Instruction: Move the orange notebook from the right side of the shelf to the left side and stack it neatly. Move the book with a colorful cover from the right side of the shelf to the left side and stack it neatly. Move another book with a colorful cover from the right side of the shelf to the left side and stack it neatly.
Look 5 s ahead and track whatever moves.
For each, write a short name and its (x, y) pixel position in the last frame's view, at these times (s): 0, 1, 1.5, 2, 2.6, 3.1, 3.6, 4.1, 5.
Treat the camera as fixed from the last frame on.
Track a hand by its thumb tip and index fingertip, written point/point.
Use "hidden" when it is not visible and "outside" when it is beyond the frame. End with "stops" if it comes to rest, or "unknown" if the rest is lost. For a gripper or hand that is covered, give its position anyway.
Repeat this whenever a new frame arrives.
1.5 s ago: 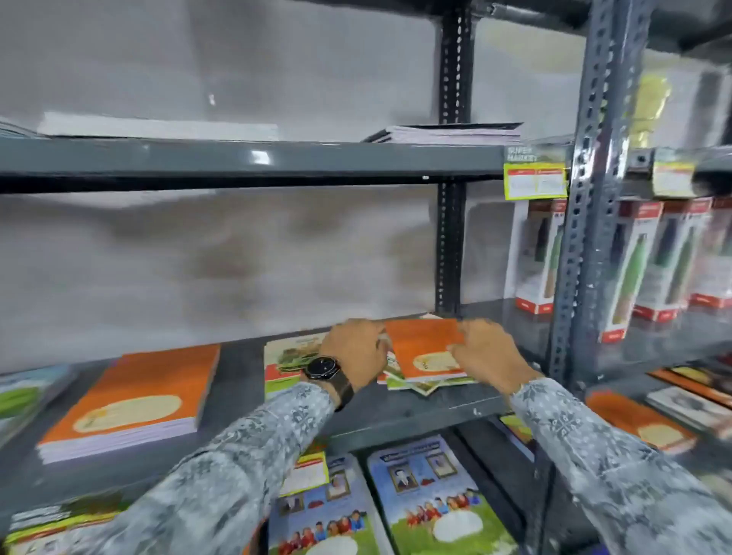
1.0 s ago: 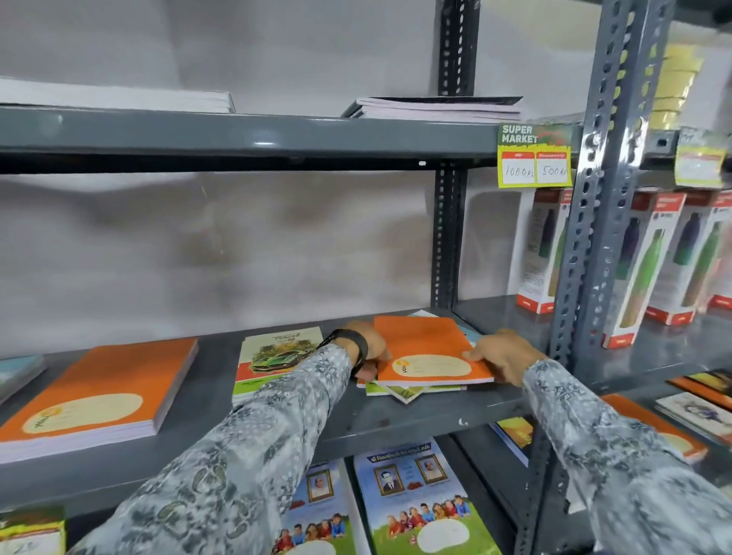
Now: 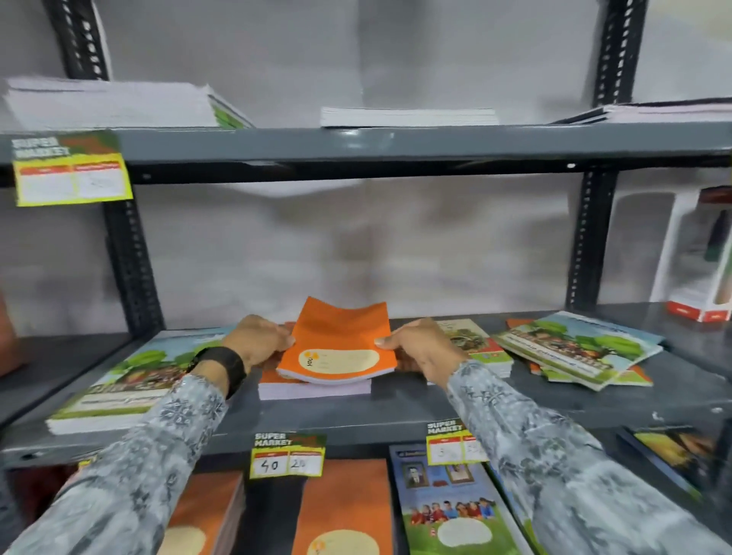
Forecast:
orange notebook: (339, 341) (327, 351) stops
book with trees and children cover: (578, 346) (589, 341) (585, 340) (394, 286) (165, 368) stops
book with green car cover: (595, 377) (595, 377) (595, 377) (595, 377) (595, 377) (595, 377) (595, 377) (586, 350) (455, 331)
left hand: (290, 344)/(292, 346) (528, 325)/(528, 330) (522, 317)/(523, 321) (339, 303)/(340, 291) (80, 395)/(83, 406) (268, 322)/(276, 316) (539, 327)/(530, 331) (545, 348)/(526, 351) (430, 333)/(421, 344)
right hand: (375, 348)/(383, 346) (585, 354)/(619, 357) (622, 375)/(628, 367) (433, 323)/(444, 305) (186, 385)/(194, 377) (314, 319)/(321, 300) (601, 338)/(591, 332) (598, 367)/(612, 360) (492, 343)/(483, 339)

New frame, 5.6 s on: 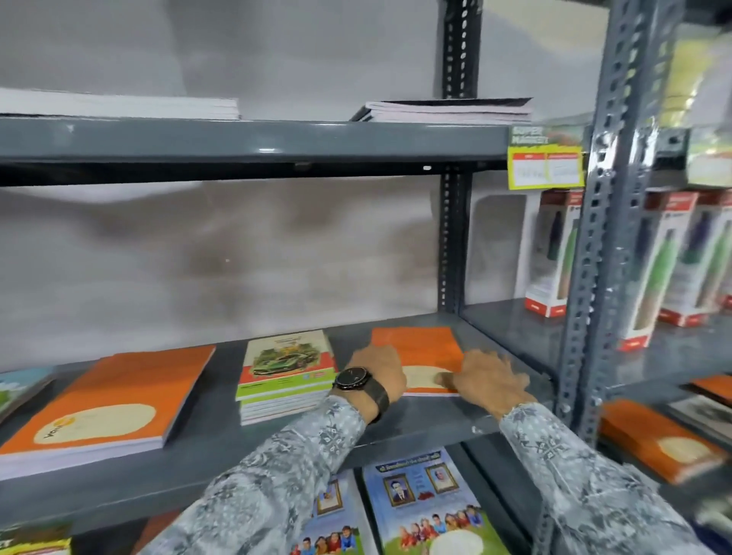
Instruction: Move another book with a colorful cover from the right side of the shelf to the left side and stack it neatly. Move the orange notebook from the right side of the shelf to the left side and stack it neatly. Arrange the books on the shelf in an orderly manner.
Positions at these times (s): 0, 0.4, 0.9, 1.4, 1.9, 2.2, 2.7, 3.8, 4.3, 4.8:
book with green car cover: (286, 360) (286, 360) (286, 360) (286, 360) (286, 360) (286, 360) (294, 362) (304, 360) stops
orange notebook: (419, 357) (427, 357) (310, 310) (115, 382) (107, 397) (107, 397) (107, 397) (107, 397) (102, 394) (100, 394)
left hand: (390, 370)/(386, 373) (388, 357)/(392, 360) (257, 331)/(266, 318) (36, 406)/(44, 417) (171, 377)/(183, 356) (269, 404)/(249, 364) (258, 396)/(245, 368) (64, 401)/(82, 381) outside/(18, 410) (6, 450)/(9, 412)
right hand: (439, 377)/(469, 367) (456, 385)/(475, 376) (352, 339)/(355, 332) (148, 399)/(162, 399) (280, 350)/(281, 337) (320, 379)/(310, 360) (322, 387)/(328, 366) (164, 412)/(182, 384) (127, 439)/(152, 401) (129, 437)/(157, 394)

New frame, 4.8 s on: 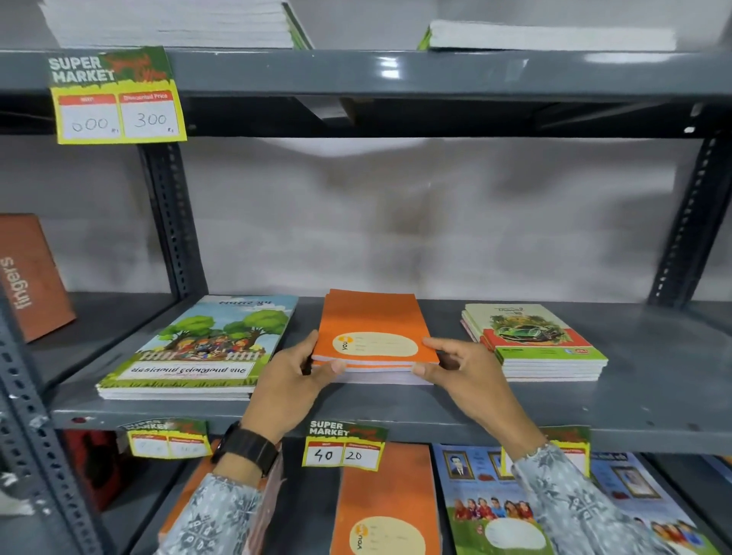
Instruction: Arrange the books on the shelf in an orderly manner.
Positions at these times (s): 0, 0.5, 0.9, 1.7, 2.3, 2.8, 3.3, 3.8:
book with trees and children cover: (209, 341) (209, 341) (209, 341) (209, 341) (224, 341) stops
left hand: (338, 359)/(323, 329) (333, 357)/(317, 324) (326, 357)/(314, 325) (329, 356)/(312, 329) (124, 381)/(106, 342) (128, 379)/(134, 351) (115, 391)/(116, 361) (111, 391)/(111, 362)
right hand: (416, 370)/(424, 336) (416, 366)/(422, 336) (417, 368)/(426, 343) (416, 367)/(424, 343) (224, 383)/(245, 350) (214, 384)/(244, 350) (215, 383)/(241, 348) (218, 386)/(244, 353)

